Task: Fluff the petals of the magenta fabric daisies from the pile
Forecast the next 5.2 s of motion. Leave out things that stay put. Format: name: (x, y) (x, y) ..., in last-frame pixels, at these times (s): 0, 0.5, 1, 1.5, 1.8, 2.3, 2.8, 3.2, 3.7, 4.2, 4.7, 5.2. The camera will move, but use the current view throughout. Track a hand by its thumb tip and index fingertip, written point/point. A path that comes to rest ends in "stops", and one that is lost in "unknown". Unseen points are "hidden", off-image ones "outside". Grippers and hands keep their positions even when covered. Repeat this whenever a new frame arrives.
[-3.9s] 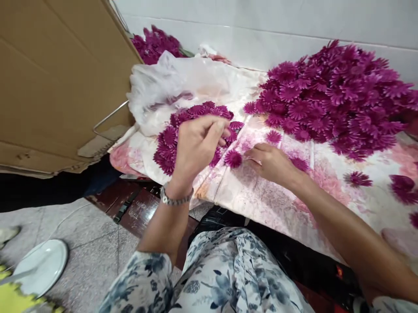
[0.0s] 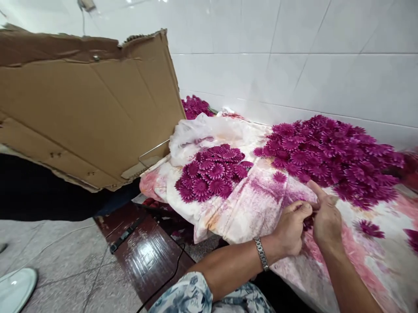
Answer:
stack of magenta fabric daisies: (308, 222) (300, 224) (304, 225) (305, 236) (305, 224) (297, 226) (295, 225) (289, 226) (301, 222) (295, 207) stops
left hand: (316, 204)/(321, 205) (305, 217)/(301, 204) (302, 224)/(297, 213) (306, 236)/(303, 232) (295, 216)/(297, 224) (299, 225)/(290, 220) (298, 225)/(294, 218) (294, 227)/(297, 223) (307, 224)/(307, 218) (300, 209)/(301, 204) (296, 204)/(294, 201) (302, 207)/(298, 203)
right hand: (331, 194)/(311, 182) (304, 222)/(301, 219) (311, 226)/(310, 224) (315, 235)/(313, 237) (318, 233)/(314, 228) (307, 240)/(307, 226) (304, 241)/(299, 233) (290, 229)/(291, 226) (309, 215)/(308, 221) (292, 206)/(296, 208) (332, 193)/(330, 199) (308, 198)/(303, 202)

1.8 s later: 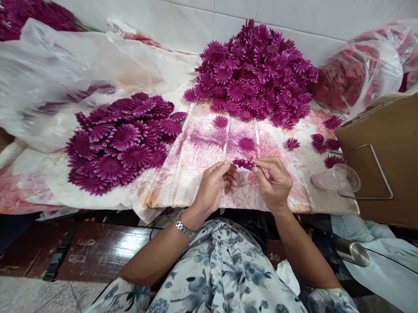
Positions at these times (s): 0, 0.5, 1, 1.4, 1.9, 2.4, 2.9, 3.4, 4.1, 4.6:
stack of magenta fabric daisies: (243, 163) (236, 168) (234, 168) (230, 170) (241, 163) (234, 150) stops
left hand: (233, 160)/(237, 166) (237, 167)/(230, 164) (237, 167)/(234, 161) (233, 171)/(236, 166) (245, 163)/(245, 157) (238, 150)/(239, 145) (234, 146)/(233, 145) (239, 147)/(236, 145) (236, 148)/(235, 145) (235, 142)/(234, 143)
right hand: (254, 167)/(251, 164) (246, 177)/(245, 165) (243, 179)/(237, 174) (232, 173)/(232, 170) (247, 153)/(246, 159) (232, 150)/(236, 150) (266, 123)/(264, 131) (245, 136)/(242, 142) (255, 129)/(257, 141) (245, 137)/(251, 151)

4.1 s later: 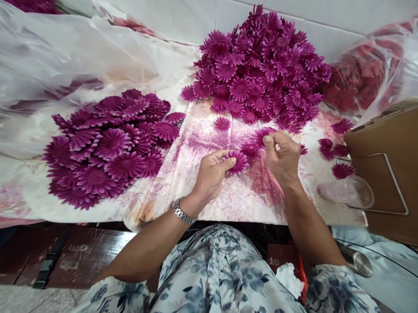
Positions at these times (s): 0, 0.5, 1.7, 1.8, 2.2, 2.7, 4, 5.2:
magenta fabric daisy: (261, 139) hidden (270, 143) (270, 143) (270, 143) (270, 143) (270, 143) hidden
right hand: (262, 138)/(263, 151) (252, 147)/(257, 162) (334, 149)/(317, 144) (319, 155)/(307, 155) (241, 161)/(243, 158) (238, 155)/(243, 162) (237, 158)/(240, 154) (266, 133)/(263, 137)

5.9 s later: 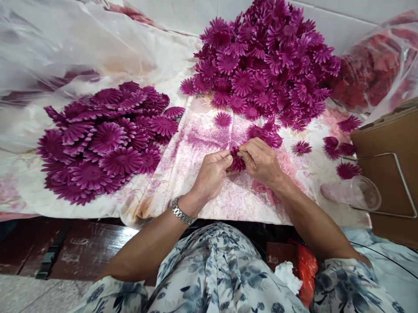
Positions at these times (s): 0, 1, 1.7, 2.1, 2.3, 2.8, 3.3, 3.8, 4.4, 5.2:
left hand: (242, 157)/(242, 161) (240, 160)/(241, 162) (240, 158)/(243, 160) (240, 155)/(242, 154) (239, 155)/(241, 157) (243, 158)/(242, 159) (237, 153)/(237, 151) (237, 148)/(237, 154) (231, 150)/(229, 154) (228, 153)/(230, 145)
right hand: (240, 152)/(239, 158) (249, 143)/(248, 149) (239, 153)/(239, 159) (281, 126)/(279, 123) (244, 150)/(247, 147) (242, 152)/(239, 158) (287, 125)/(283, 132) (248, 148)/(247, 154) (266, 133)/(267, 124) (249, 147)/(252, 147)

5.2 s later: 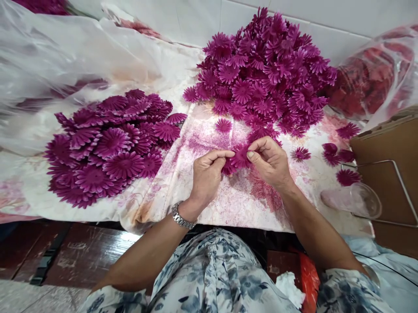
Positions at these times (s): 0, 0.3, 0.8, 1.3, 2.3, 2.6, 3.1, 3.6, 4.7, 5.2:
stack of magenta fabric daisies: (233, 161) (237, 161) (236, 162) (241, 171) (235, 166) (235, 168) (233, 165) (231, 163) (235, 165) (235, 164)
left hand: (228, 158)/(230, 150) (240, 160)/(238, 161) (242, 162)/(236, 170) (253, 172)/(234, 185) (239, 163)/(234, 167) (241, 163)/(237, 166) (239, 160)/(234, 168) (236, 165)/(233, 149) (238, 166)/(238, 155) (240, 164)/(234, 170)
right hand: (249, 153)/(252, 153) (247, 159)/(248, 158) (239, 163)/(242, 160) (246, 168)/(248, 170) (242, 162)/(244, 160) (243, 160)/(244, 163) (264, 142)/(264, 129) (265, 131)/(265, 124) (241, 161)/(236, 167) (240, 160)/(237, 167)

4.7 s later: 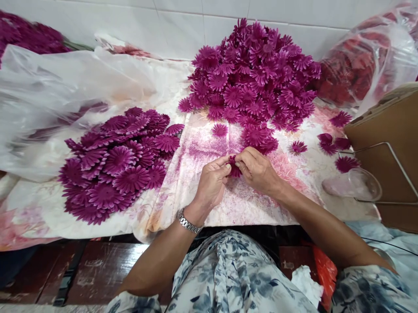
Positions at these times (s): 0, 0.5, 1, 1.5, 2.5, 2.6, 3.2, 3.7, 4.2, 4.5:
left hand: (237, 167)/(236, 156) (239, 165)/(234, 171) (236, 161)/(230, 168) (235, 160)/(233, 171) (234, 161)/(232, 151) (236, 161)/(234, 151) (240, 170)/(237, 159) (235, 165)/(235, 153) (233, 170)/(234, 150) (234, 167)/(232, 149)
right hand: (240, 161)/(236, 167) (239, 161)/(236, 168) (243, 161)/(237, 164) (236, 166)/(236, 156) (236, 166)/(234, 164) (236, 164)/(235, 167) (259, 130)/(257, 130) (233, 164)/(234, 169) (256, 137)/(254, 145) (237, 154)/(240, 153)

